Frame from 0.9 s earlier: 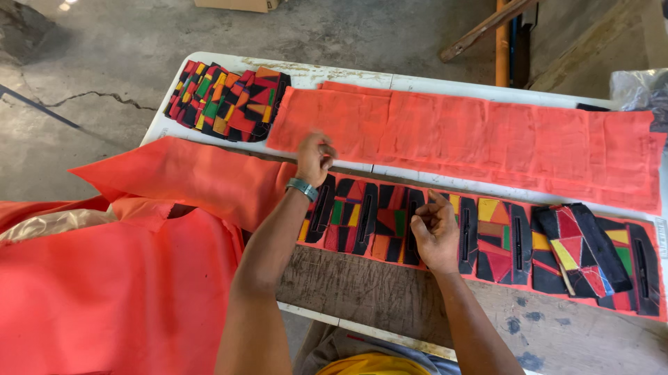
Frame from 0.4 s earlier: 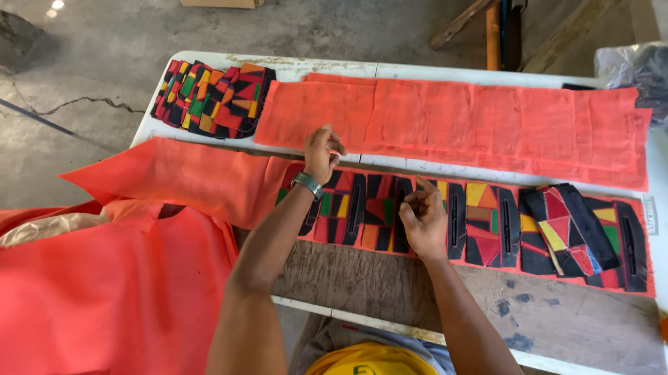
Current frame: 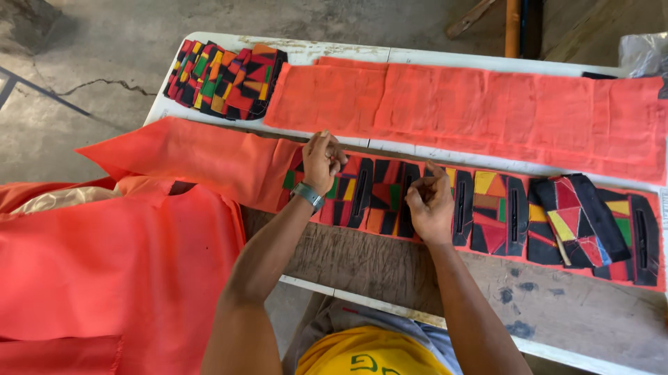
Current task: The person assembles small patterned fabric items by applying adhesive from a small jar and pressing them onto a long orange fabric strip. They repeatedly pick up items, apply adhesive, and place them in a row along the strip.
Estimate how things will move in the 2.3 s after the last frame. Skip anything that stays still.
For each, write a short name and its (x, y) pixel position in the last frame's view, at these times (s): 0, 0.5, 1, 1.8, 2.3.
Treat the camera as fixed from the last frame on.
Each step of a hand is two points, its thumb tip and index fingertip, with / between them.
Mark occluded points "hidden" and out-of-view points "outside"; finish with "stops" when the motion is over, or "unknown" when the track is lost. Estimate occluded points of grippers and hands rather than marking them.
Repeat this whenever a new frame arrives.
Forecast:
left hand: (323, 133)/(333, 143) (312, 170)/(323, 178) (263, 172)/(280, 177) (306, 104)/(317, 111) (354, 167)/(341, 136)

